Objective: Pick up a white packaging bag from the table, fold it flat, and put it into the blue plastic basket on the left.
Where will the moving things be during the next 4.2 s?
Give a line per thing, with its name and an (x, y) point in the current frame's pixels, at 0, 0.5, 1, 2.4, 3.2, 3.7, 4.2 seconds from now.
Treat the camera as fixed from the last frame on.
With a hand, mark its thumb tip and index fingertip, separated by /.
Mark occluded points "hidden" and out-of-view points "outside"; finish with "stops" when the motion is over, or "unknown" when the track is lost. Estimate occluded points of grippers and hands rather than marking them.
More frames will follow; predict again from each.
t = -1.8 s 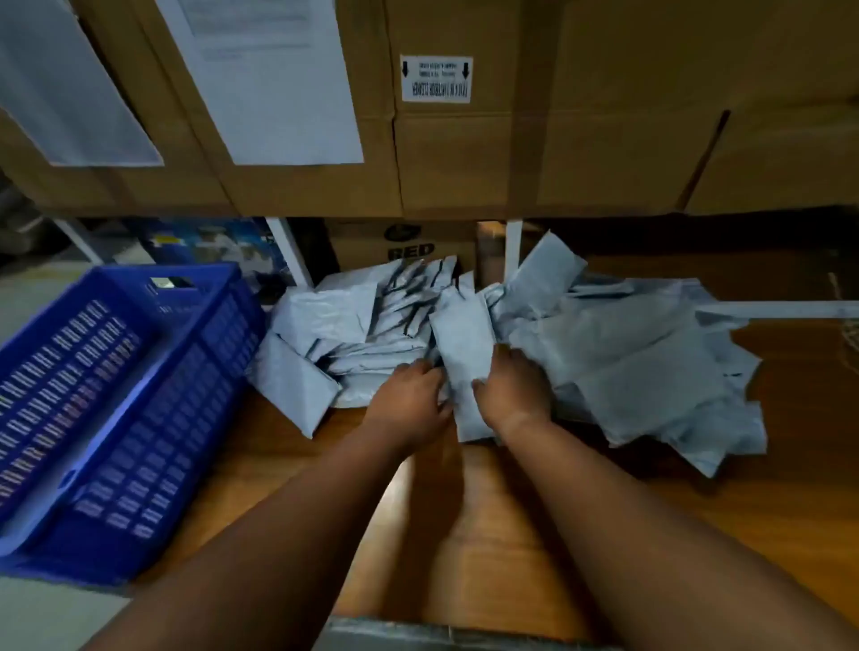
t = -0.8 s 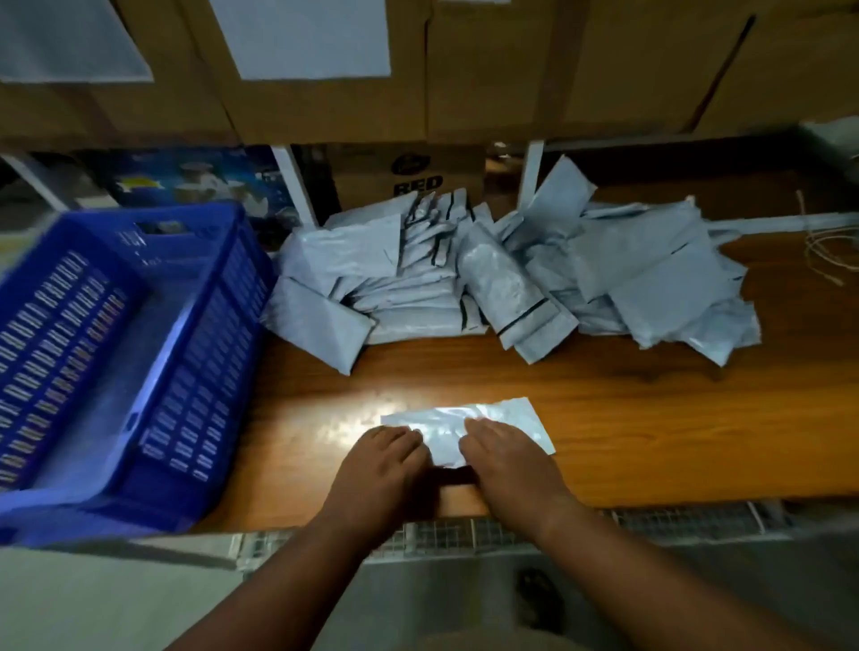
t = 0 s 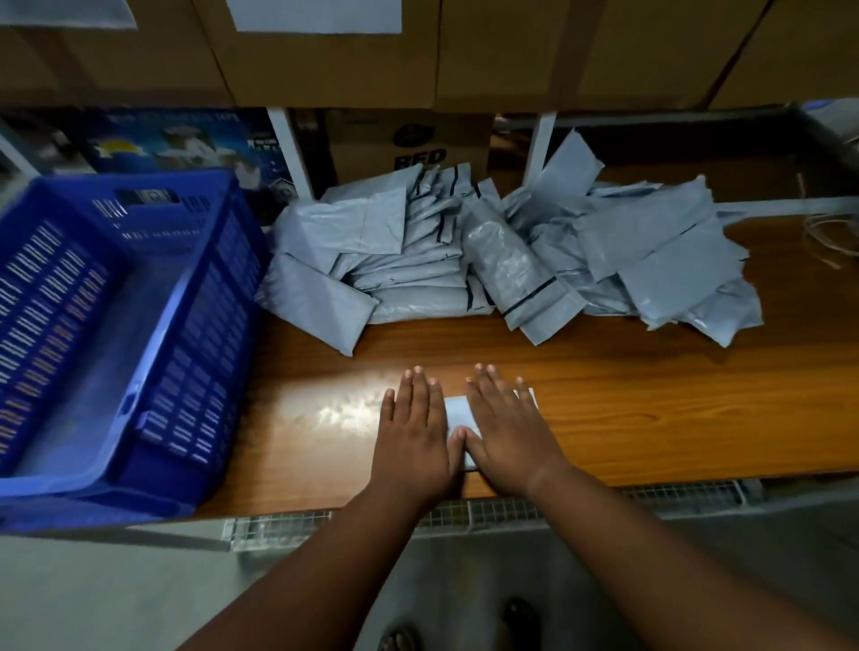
white packaging bag: (458, 428) (458, 428) (456, 429) (467, 441) (472, 439) (465, 472) (425, 393)
left hand: (457, 428)/(430, 382) (458, 427)/(430, 384) (455, 434)/(429, 387) (483, 450)/(476, 404) (483, 456)/(466, 404) (435, 518)/(431, 453) (383, 415)/(394, 402)
right hand: (463, 425)/(470, 377) (462, 424)/(468, 379) (459, 422)/(468, 376) (488, 434)/(490, 388) (486, 436)/(490, 390) (503, 520)/(481, 447) (471, 388)/(457, 387)

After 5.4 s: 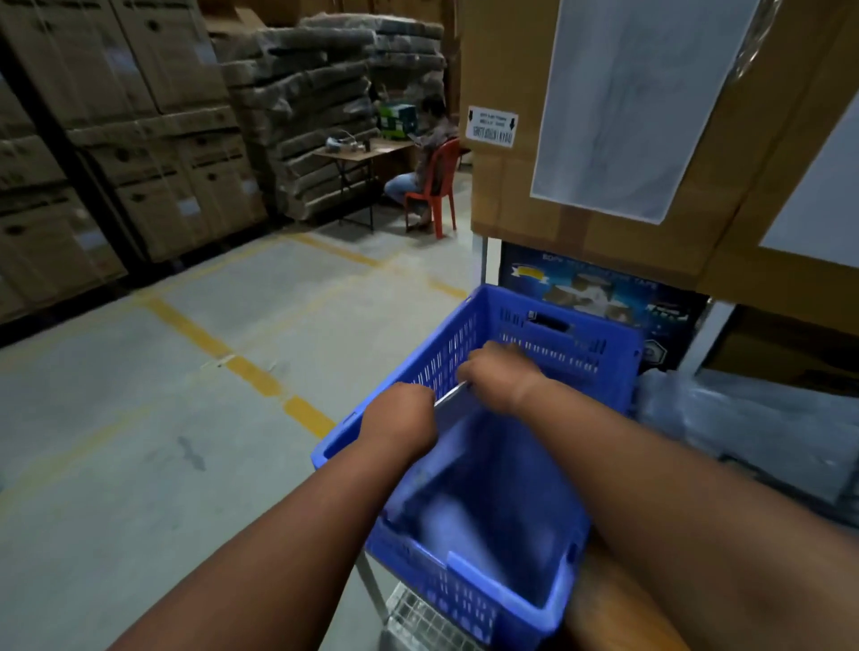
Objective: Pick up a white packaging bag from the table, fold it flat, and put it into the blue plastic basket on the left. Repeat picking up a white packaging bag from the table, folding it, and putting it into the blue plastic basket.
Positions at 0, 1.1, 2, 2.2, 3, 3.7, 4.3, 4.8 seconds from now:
white packaging bag: (450, 401) (451, 376) (448, 395) stops
left hand: (422, 418)/(425, 418) (436, 415)/(440, 396) (660, 456)/(635, 420) outside/(806, 502) outside outside outside outside
right hand: (477, 381)/(469, 385) (442, 398)/(438, 397) (649, 445)/(646, 403) (844, 548)/(837, 491) outside outside outside outside

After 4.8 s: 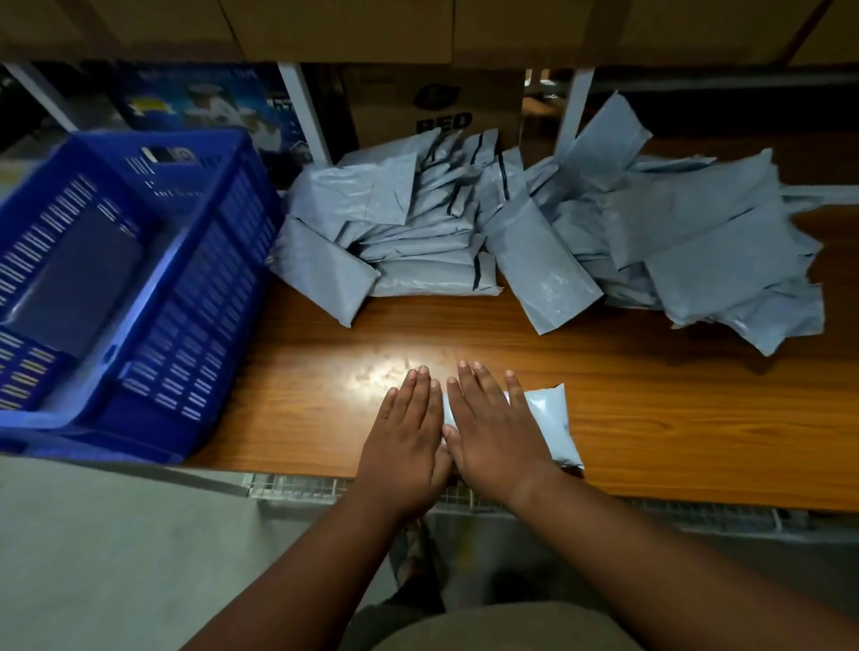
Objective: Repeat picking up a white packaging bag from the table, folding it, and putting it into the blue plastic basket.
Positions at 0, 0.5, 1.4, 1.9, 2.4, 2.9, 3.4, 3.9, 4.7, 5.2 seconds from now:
white packaging bag: (494, 427) (489, 431) (492, 422) (490, 428) (492, 433) (490, 432) (509, 424) (506, 424) (375, 283) (105, 208)
left hand: (444, 435)/(434, 383) (444, 434)/(433, 385) (492, 434)/(482, 385) (495, 436)/(486, 383) (523, 418)/(513, 373) (525, 417)/(517, 375) (517, 435)/(491, 382) (512, 438)/(486, 386) (352, 259)/(336, 261) (7, 176)/outside
right hand: (447, 422)/(453, 376) (449, 422)/(456, 377) (498, 426)/(502, 382) (499, 423)/(498, 378) (529, 416)/(529, 374) (534, 417)/(532, 372) (521, 417)/(527, 372) (518, 419)/(526, 388) (369, 249)/(362, 236) (57, 131)/(66, 137)

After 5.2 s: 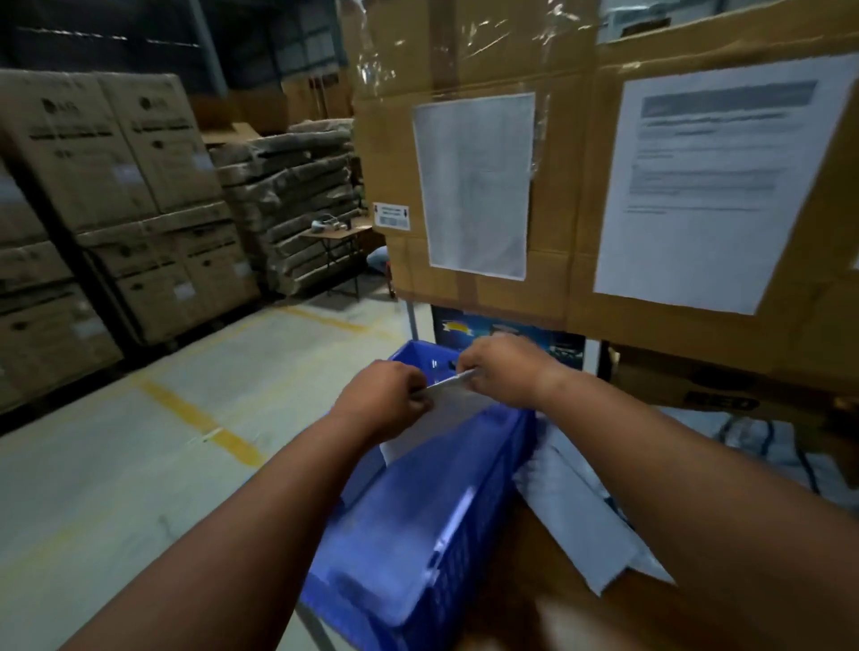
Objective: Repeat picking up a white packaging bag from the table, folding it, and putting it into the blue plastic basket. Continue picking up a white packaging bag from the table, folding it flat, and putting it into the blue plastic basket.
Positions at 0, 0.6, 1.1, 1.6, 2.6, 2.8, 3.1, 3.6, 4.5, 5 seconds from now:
white packaging bag: (438, 413) (388, 445) (383, 444) (369, 450) (391, 425) stops
left hand: (423, 399)/(413, 401) (352, 442)/(355, 439) (342, 447)/(348, 439) (350, 471)/(348, 471) unknown
right hand: (462, 377)/(461, 380) (398, 416)/(391, 419) (396, 399)/(397, 391) (379, 424)/(372, 427) (415, 411)/(406, 407) (418, 417)/(416, 413) (454, 424)/(451, 406) outside/(788, 568) outside outside

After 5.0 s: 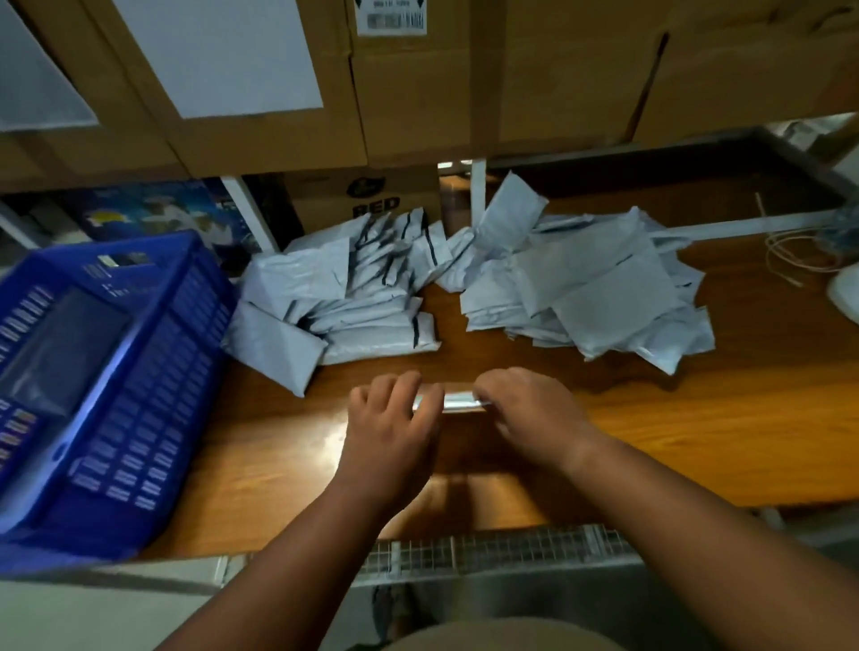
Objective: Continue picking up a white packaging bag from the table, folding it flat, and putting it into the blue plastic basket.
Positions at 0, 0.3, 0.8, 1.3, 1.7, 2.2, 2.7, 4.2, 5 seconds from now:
white packaging bag: (456, 401) (438, 464) (435, 471) (433, 466) (430, 461) (435, 464) (444, 454) (448, 464) (409, 431)
left hand: (433, 422)/(430, 390) (406, 535)/(412, 478) (400, 505)/(384, 445) (392, 473)/(378, 429) (393, 478)/(381, 430) (430, 465)/(424, 419) (432, 472)/(426, 425) (456, 468)/(448, 422) (380, 423)/(368, 411)
right hand: (498, 410)/(485, 404) (482, 486)/(474, 473) (417, 485)/(419, 437) (402, 463)/(405, 422) (400, 465)/(402, 421) (429, 449)/(428, 412) (440, 459)/(440, 418) (462, 451)/(467, 407) (425, 405)/(420, 392)

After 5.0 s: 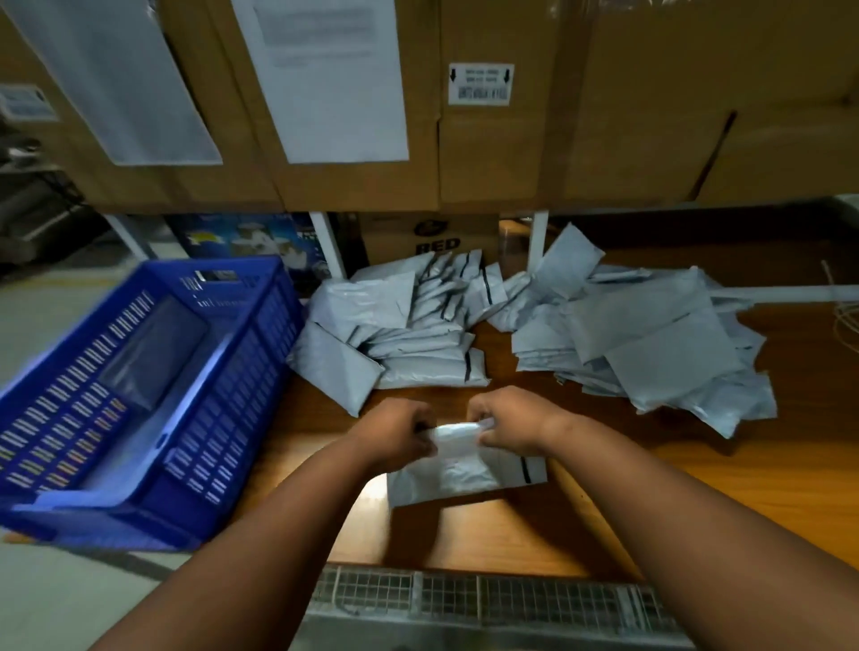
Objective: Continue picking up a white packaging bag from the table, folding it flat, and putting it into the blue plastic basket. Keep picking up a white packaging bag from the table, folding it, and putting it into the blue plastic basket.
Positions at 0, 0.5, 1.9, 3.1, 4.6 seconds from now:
white packaging bag: (464, 462) (279, 326) (156, 337) (159, 350) (159, 350)
white packaging bag: (336, 366) (336, 366) (336, 366) (336, 366) (472, 461)
left hand: (432, 451)/(422, 438) (229, 328)/(220, 328) (122, 358)/(116, 362) (281, 286)/(272, 286) (455, 489)/(462, 452)
right hand: (476, 439)/(471, 426) (325, 283)/(326, 283) (174, 290)/(181, 295) (325, 269)/(327, 278) (515, 492)/(495, 454)

